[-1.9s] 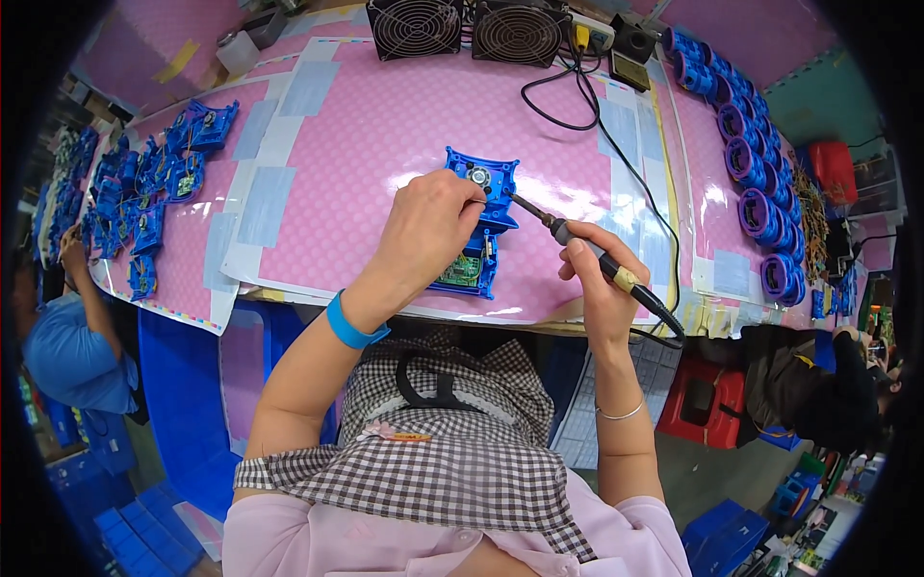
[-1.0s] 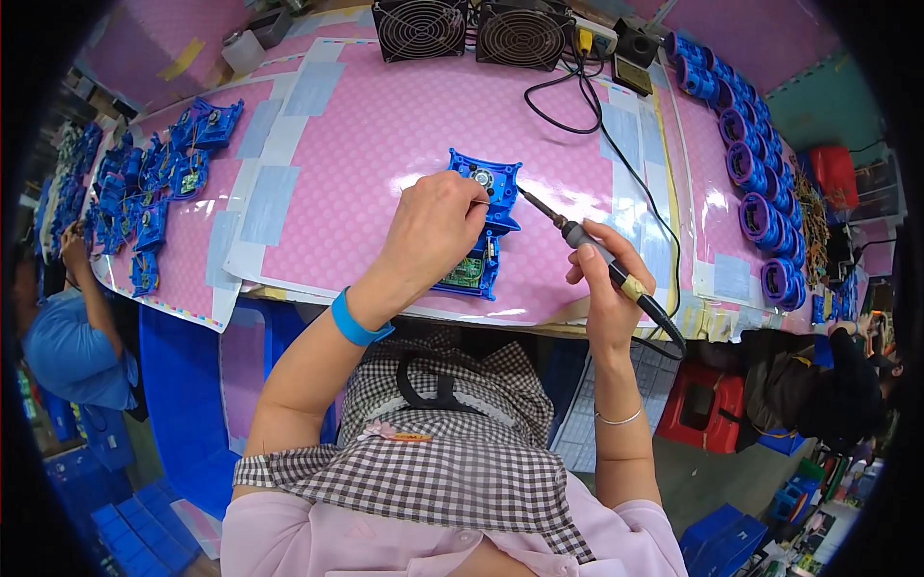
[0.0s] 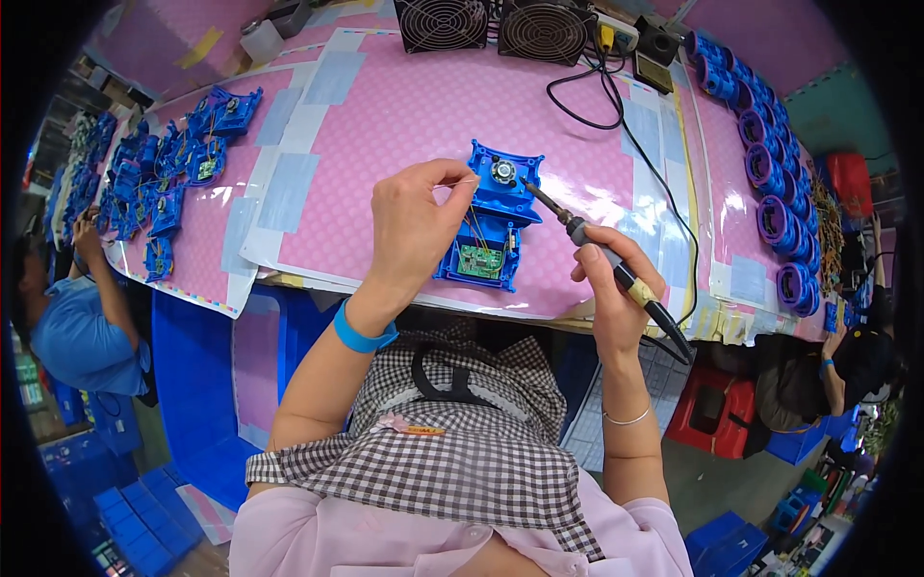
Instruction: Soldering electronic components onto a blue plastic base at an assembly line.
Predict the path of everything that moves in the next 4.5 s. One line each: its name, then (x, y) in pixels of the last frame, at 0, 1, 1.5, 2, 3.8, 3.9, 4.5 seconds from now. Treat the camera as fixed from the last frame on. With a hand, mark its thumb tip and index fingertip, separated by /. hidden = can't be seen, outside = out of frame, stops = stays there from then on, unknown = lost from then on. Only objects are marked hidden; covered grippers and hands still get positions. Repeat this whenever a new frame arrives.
soldering iron: (608, 257) (611, 248) (603, 257) (598, 250) (725, 112) (719, 102) (698, 141)
blue plastic housing with circuit board: hidden hidden hidden hidden (733, 81) (726, 76) (658, 104)
left hand: (469, 178)/(463, 178) (486, 190)/(485, 182) (485, 187)/(484, 183) (486, 186)/(483, 183) (226, 190)/(241, 175) (226, 194)/(240, 179) (271, 181)/(275, 212)
right hand: (586, 248)/(586, 226) (588, 237)/(587, 217) (579, 246)/(578, 225) (574, 237)/(572, 218) (687, 102)/(710, 102) (690, 93)/(713, 93) (652, 140)/(684, 134)

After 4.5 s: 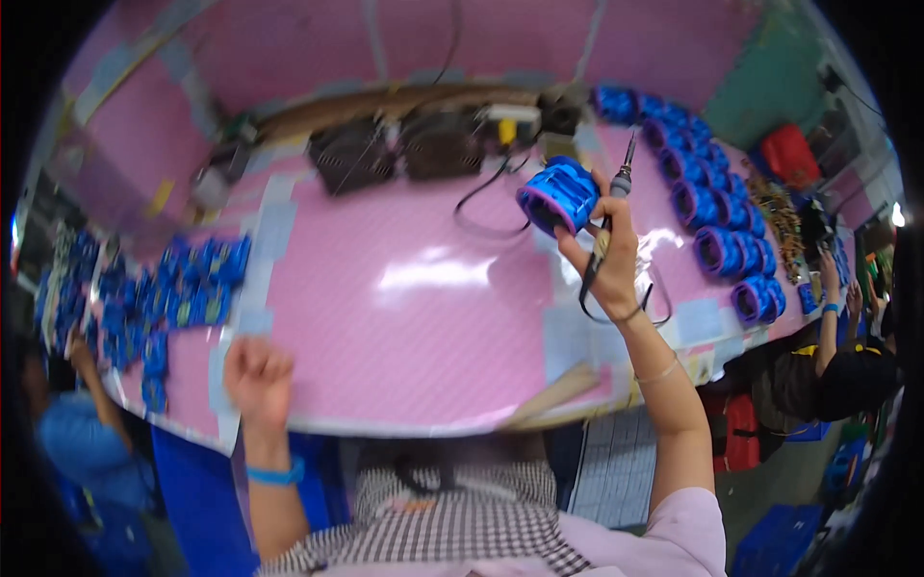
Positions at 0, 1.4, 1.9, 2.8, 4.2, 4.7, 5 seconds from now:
soldering iron: (609, 216) (557, 379) (525, 385) (501, 376) (530, 370) stops
blue plastic housing with circuit board: (559, 198) (410, 364) stops
left hand: (240, 335)/(248, 362) (303, 352)/(310, 348) (375, 343)/(379, 334) (385, 339)/(390, 330) (372, 317)/(366, 311) (404, 329)/(402, 322) (419, 343)/(418, 337)
right hand: (565, 231)/(594, 215) (522, 398)/(531, 362) (505, 381)/(503, 362) (478, 370)/(476, 349) (508, 362)/(506, 346) (500, 366)/(498, 350) (501, 365)/(498, 350)

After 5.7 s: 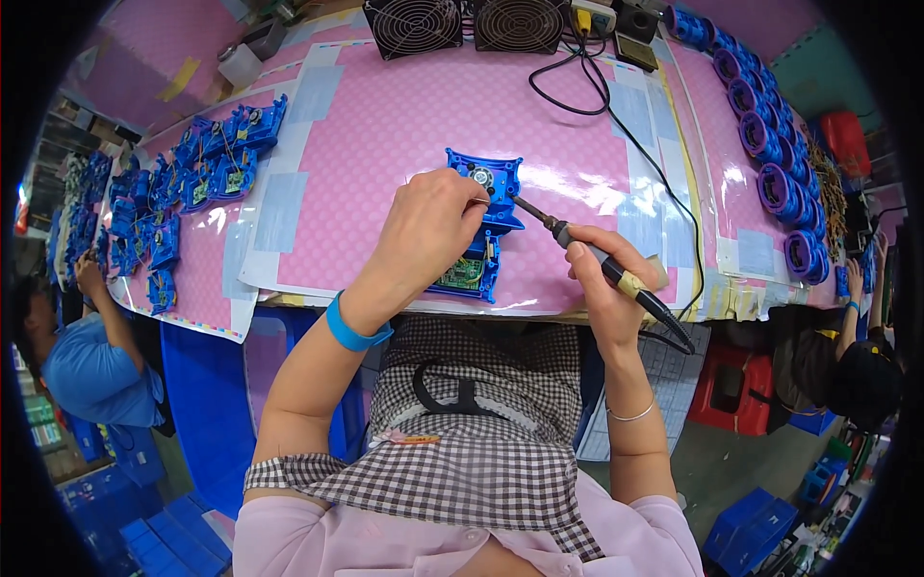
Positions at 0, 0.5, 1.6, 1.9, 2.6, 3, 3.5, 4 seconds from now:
soldering iron: (598, 257) (615, 255) (604, 261) (587, 259) (583, 251) (625, 262) (568, 252) (713, 255)
left hand: (477, 206)/(478, 198) (478, 206)/(479, 198) (412, 210)/(407, 215) (457, 194)/(452, 187) (464, 197)/(462, 187) (464, 197)/(462, 186) (462, 196)/(457, 190) (447, 201)/(442, 194)
right hand: (575, 244)/(573, 226) (595, 244)/(597, 222) (580, 249)/(579, 230) (562, 248)/(561, 229) (559, 240)/(559, 220) (606, 248)/(605, 228) (542, 242)/(540, 223) (707, 230)/(703, 213)

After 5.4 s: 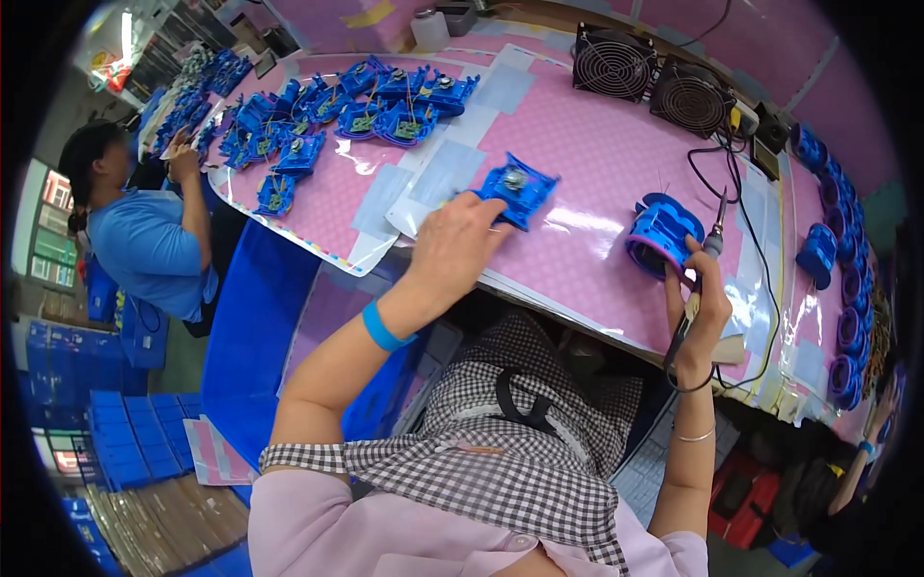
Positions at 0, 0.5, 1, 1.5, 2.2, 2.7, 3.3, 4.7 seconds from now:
soldering iron: (700, 281) (690, 303) (616, 269) (603, 261) (619, 268) (708, 313) (772, 346) (744, 254)
blue plastic housing with circuit board: (495, 213) (517, 214) (517, 214) (517, 214) (517, 214) (517, 214) (522, 211) (328, 177)
left hand: (502, 230)/(498, 208) (482, 182)/(469, 176) (520, 197)/(520, 188) (515, 196)/(517, 188) (519, 198)/(521, 193) (516, 196)/(518, 193) (524, 231)/(514, 206) (638, 249)/(603, 240)
right hand: (678, 269)/(693, 261) (696, 319)/(693, 256) (596, 258)/(595, 239) (580, 248)/(579, 230) (598, 253)/(598, 235) (696, 300)/(702, 275) (774, 328)/(780, 309) (707, 226)/(732, 227)

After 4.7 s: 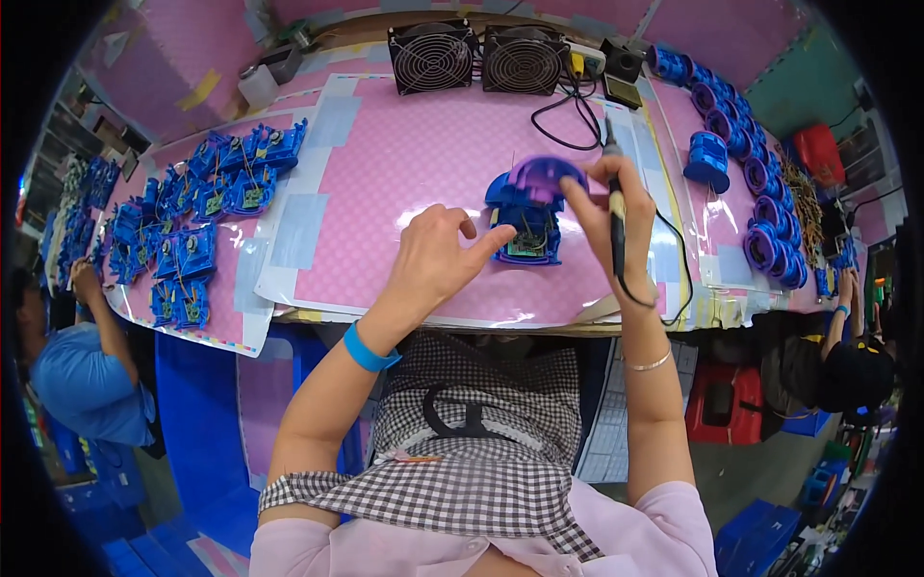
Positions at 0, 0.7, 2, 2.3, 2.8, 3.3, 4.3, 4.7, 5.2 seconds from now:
soldering iron: (616, 195) (553, 251) (571, 276) (601, 269) (594, 265) (608, 261) (594, 262) stops
blue plastic housing with circuit board: (528, 216) (478, 247) (491, 249) stops
left hand: (501, 233)/(465, 237) (442, 275)/(416, 285) (463, 220)/(467, 212) (472, 221)/(474, 214) (493, 221)/(494, 215) (437, 210)/(426, 202) (484, 221)/(481, 209) (491, 231)/(487, 219) (491, 230)/(488, 219)
right hand: (567, 183)/(594, 173) (530, 255)/(537, 256) (551, 268)/(549, 248) (578, 262)/(576, 243) (574, 256)/(571, 239) (587, 252)/(583, 236) (576, 254)/(574, 236) stops

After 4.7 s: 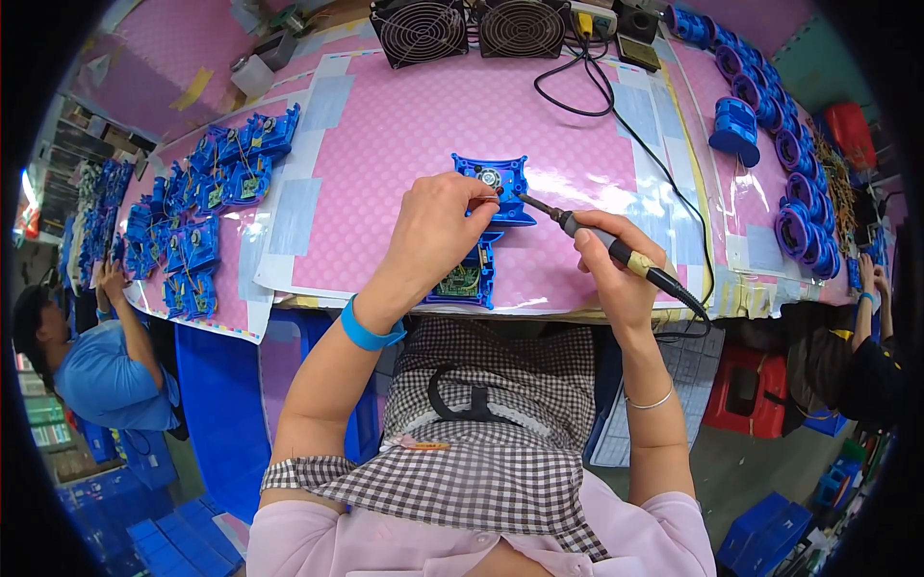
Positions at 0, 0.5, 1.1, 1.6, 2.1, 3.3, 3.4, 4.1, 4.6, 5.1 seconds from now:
soldering iron: (605, 242) (604, 245) (615, 247) (631, 246) (608, 250) (594, 246) (587, 244) (637, 244) (502, 252) (425, 146)
blue plastic housing with circuit board: (482, 229) (482, 229) (482, 229) (482, 229) (482, 229) (482, 229) (482, 229) (482, 229) (461, 226) (289, 163)
left hand: (490, 206)/(486, 194) (490, 205)/(487, 193) (492, 204)/(489, 193) (470, 194)/(464, 176) (468, 202)/(462, 195) (474, 198)/(472, 193) unknown
right hand: (581, 232)/(580, 212) (580, 236)/(578, 216) (591, 237)/(590, 215) (607, 235)/(606, 214) (585, 240)/(584, 219) (571, 238)/(568, 215) (563, 237)/(561, 214) (616, 231)/(614, 208) (470, 294)/(489, 255) (388, 149)/(420, 136)

